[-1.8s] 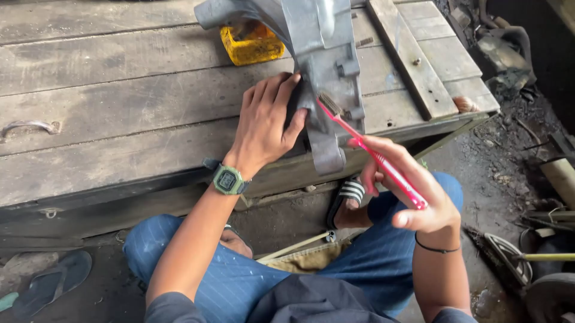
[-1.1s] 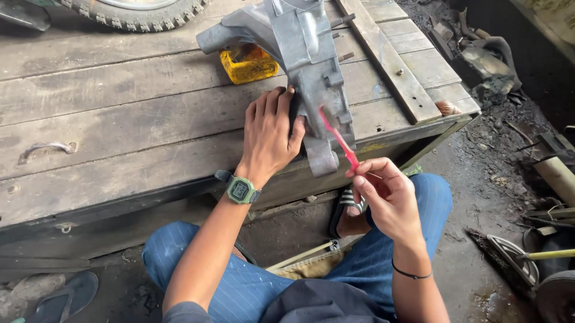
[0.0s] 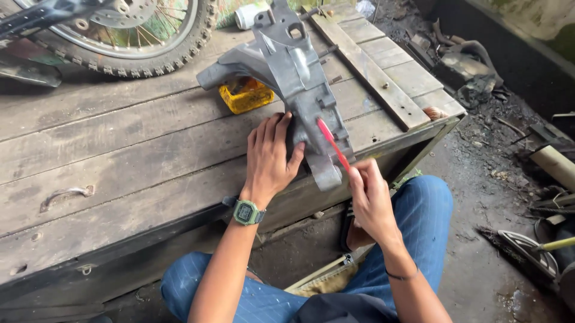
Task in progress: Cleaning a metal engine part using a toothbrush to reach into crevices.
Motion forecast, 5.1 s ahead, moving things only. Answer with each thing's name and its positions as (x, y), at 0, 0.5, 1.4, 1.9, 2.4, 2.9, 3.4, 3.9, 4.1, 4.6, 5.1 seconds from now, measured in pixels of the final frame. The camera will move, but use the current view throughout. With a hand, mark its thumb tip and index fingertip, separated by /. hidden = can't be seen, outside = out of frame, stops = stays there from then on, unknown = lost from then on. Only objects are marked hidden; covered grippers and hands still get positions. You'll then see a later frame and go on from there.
pink-red toothbrush: (343, 161) (347, 167) (342, 148) (343, 157) (350, 178) (350, 155) (357, 109) (357, 131) (354, 115) (361, 153) (353, 132)
left hand: (303, 144)/(288, 115) (303, 142)/(289, 113) (301, 141)/(288, 115) (301, 135)/(287, 118) (303, 139)/(287, 117) (303, 137)/(286, 116) (303, 137)/(288, 116) (303, 137)/(287, 115) (297, 136)/(289, 116) stops
right hand: (353, 170)/(349, 174) (354, 176)/(347, 191) (352, 155)/(354, 173) (353, 166)/(357, 184) (361, 182)/(358, 201) (360, 163)/(356, 157) (364, 106)/(356, 103) (369, 120)/(355, 125) (362, 109)/(354, 109) (396, 156)/(361, 143) (380, 128)/(354, 121)

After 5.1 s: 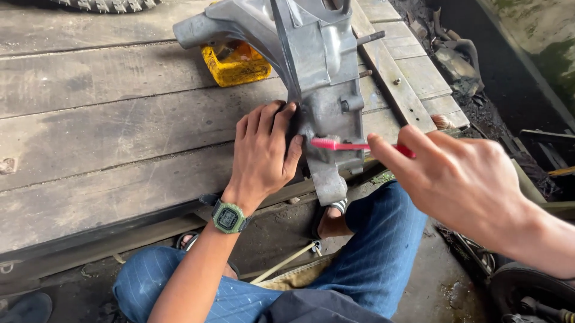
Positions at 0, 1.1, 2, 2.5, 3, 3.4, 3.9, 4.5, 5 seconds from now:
pink-red toothbrush: (375, 147) (373, 182) (355, 167) (355, 187) (359, 182) (357, 172) (353, 175) (355, 178) (350, 174)
right hand: (408, 148)/(380, 135) (375, 189)/(368, 182) (358, 171)/(361, 173) (356, 191)/(361, 191) (362, 185)/(367, 187) (361, 178)/(365, 180) (356, 180)/(363, 184) (358, 183)/(362, 186) (355, 182)/(359, 186)

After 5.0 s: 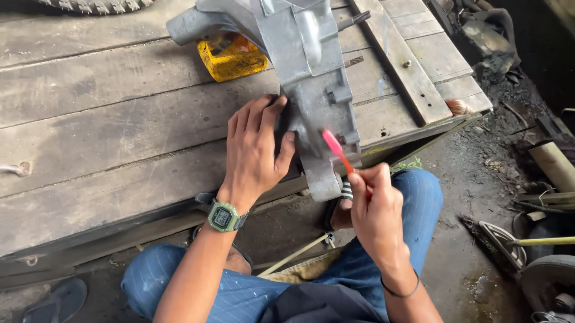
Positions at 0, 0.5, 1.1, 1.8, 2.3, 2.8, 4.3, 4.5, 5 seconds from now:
pink-red toothbrush: (349, 169) (357, 182) (350, 171) (352, 170) (355, 185) (355, 167) (353, 158) (351, 180) (356, 159)
right hand: (354, 177)/(359, 181) (359, 188)/(366, 196) (351, 179)/(358, 183) (357, 177)/(363, 180) (357, 191)/(365, 200) (360, 173)/(365, 178) (356, 164)/(364, 171) (353, 187)/(360, 193) (359, 166)/(367, 173)

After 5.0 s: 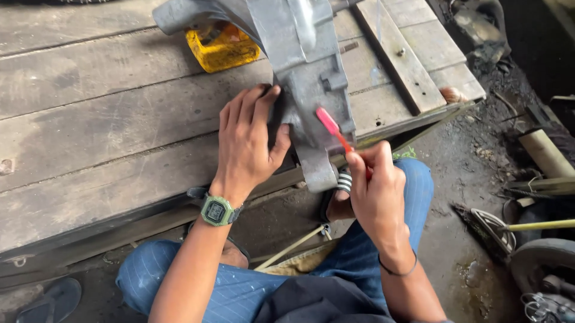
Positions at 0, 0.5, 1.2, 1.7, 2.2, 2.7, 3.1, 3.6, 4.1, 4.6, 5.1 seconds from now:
pink-red toothbrush: (349, 149) (348, 157) (343, 150) (384, 103) (397, 113) (390, 107) (389, 93) (409, 95) (399, 89) (404, 93) (407, 103)
right hand: (352, 156)/(361, 162) (351, 166)/(360, 173) (346, 159)/(357, 162) (383, 107)/(382, 104) (363, 121)/(392, 122) (366, 108)/(372, 107) (362, 93)/(359, 96) (370, 95)/(374, 102) (332, 108)/(370, 107) (340, 116)/(375, 110) (342, 119)/(375, 119)

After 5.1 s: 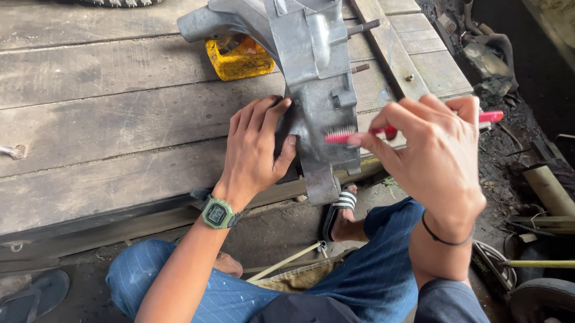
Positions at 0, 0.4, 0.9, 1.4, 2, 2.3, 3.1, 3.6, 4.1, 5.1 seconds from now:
pink-red toothbrush: (412, 127) (407, 123) (417, 118) (383, 129) (403, 125) (415, 127) (383, 125) (394, 129) (374, 129) (405, 141)
right hand: (349, 137)/(381, 140) (338, 128)/(372, 125) (350, 121)/(398, 122) (324, 132)/(360, 127) (333, 119)/(381, 119) (347, 118)/(390, 127) (318, 124)/(364, 118) (330, 129)/(374, 128) (313, 132)/(355, 125) (336, 149)/(378, 141)

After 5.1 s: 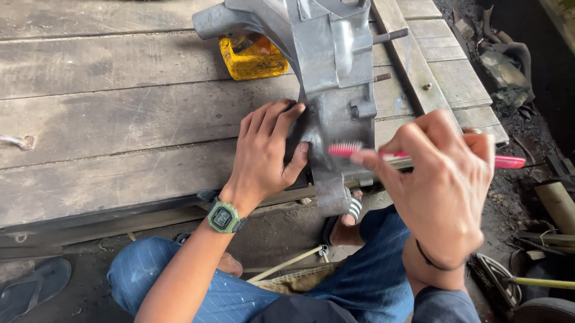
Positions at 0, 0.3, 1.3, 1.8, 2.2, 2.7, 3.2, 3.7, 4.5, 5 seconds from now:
pink-red toothbrush: (425, 156) (420, 156) (410, 154) (449, 165) (422, 179) (433, 180) (404, 184) (378, 192) (379, 200) (386, 210)
left hand: (307, 144)/(301, 108) (306, 143)/(301, 108) (306, 143)/(301, 108) (305, 143)/(301, 107) (306, 144)/(301, 110) (305, 144)/(301, 109) (305, 145)/(301, 109) (305, 144)/(301, 110) (315, 179)/(320, 165) (314, 172)/(321, 163)
right hand: (350, 160)/(395, 154) (353, 161)/(394, 159) (343, 163)/(382, 160) (369, 160)/(417, 166) (352, 176)/(407, 175) (367, 180)/(410, 176) (340, 187)/(382, 182) (338, 180)/(362, 189) (365, 207)/(376, 185) (460, 284)/(442, 196)

